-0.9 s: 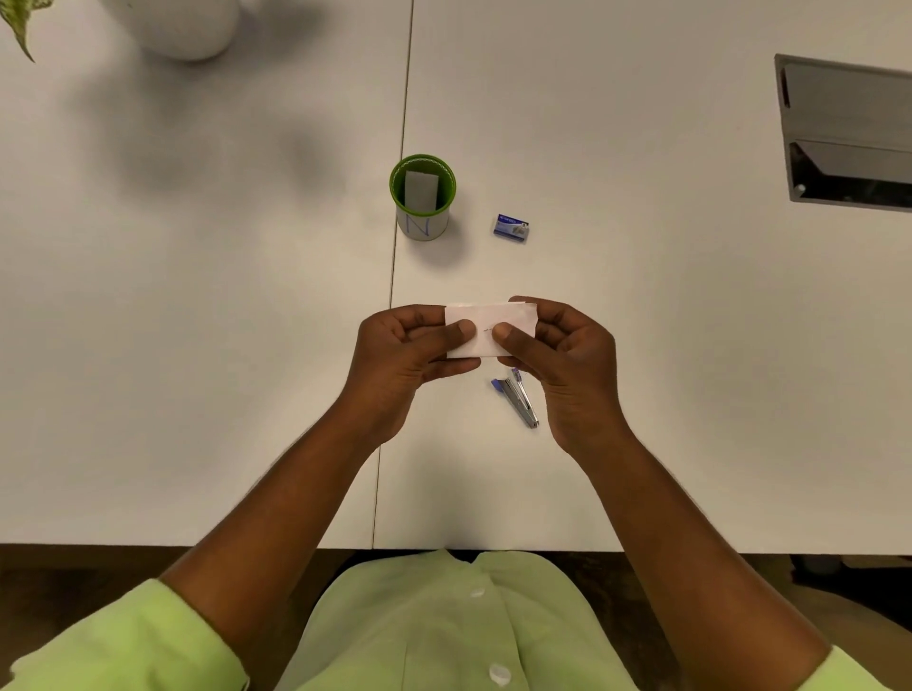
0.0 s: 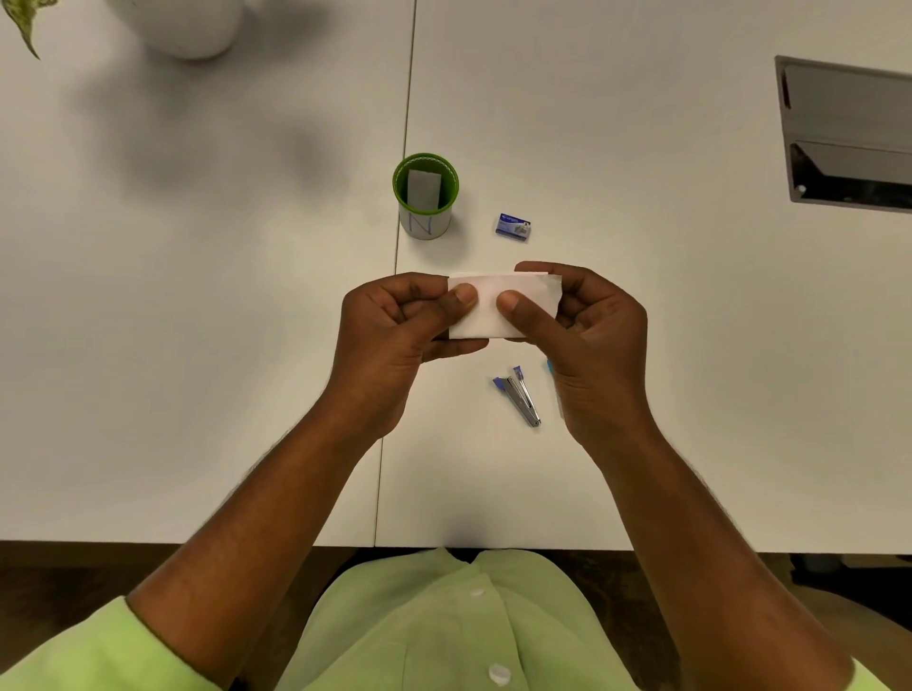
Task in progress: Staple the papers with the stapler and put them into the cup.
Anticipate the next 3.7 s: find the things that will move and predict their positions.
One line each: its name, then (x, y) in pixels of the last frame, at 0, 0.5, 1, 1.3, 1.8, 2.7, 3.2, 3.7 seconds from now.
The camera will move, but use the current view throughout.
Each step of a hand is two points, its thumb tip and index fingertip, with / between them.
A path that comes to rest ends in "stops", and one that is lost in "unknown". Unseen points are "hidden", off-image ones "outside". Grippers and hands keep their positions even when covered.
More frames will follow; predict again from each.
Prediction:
folded stapled white paper: (502, 305) (497, 313) (498, 325) (494, 328) (494, 326) (475, 284) (445, 185) (425, 186)
left hand: (465, 294)/(461, 289) (460, 302)/(453, 299) (461, 320)/(448, 291) (463, 317)/(450, 285) (463, 315)/(456, 299) (407, 301)/(402, 288) (422, 346)/(380, 277) (425, 359)/(380, 278)
right hand: (507, 300)/(525, 272) (515, 306)/(525, 280) (518, 335)/(514, 322) (502, 332)/(534, 290) (505, 323)/(524, 290) (510, 291)/(504, 274) (485, 179)/(476, 171) (452, 174)/(440, 173)

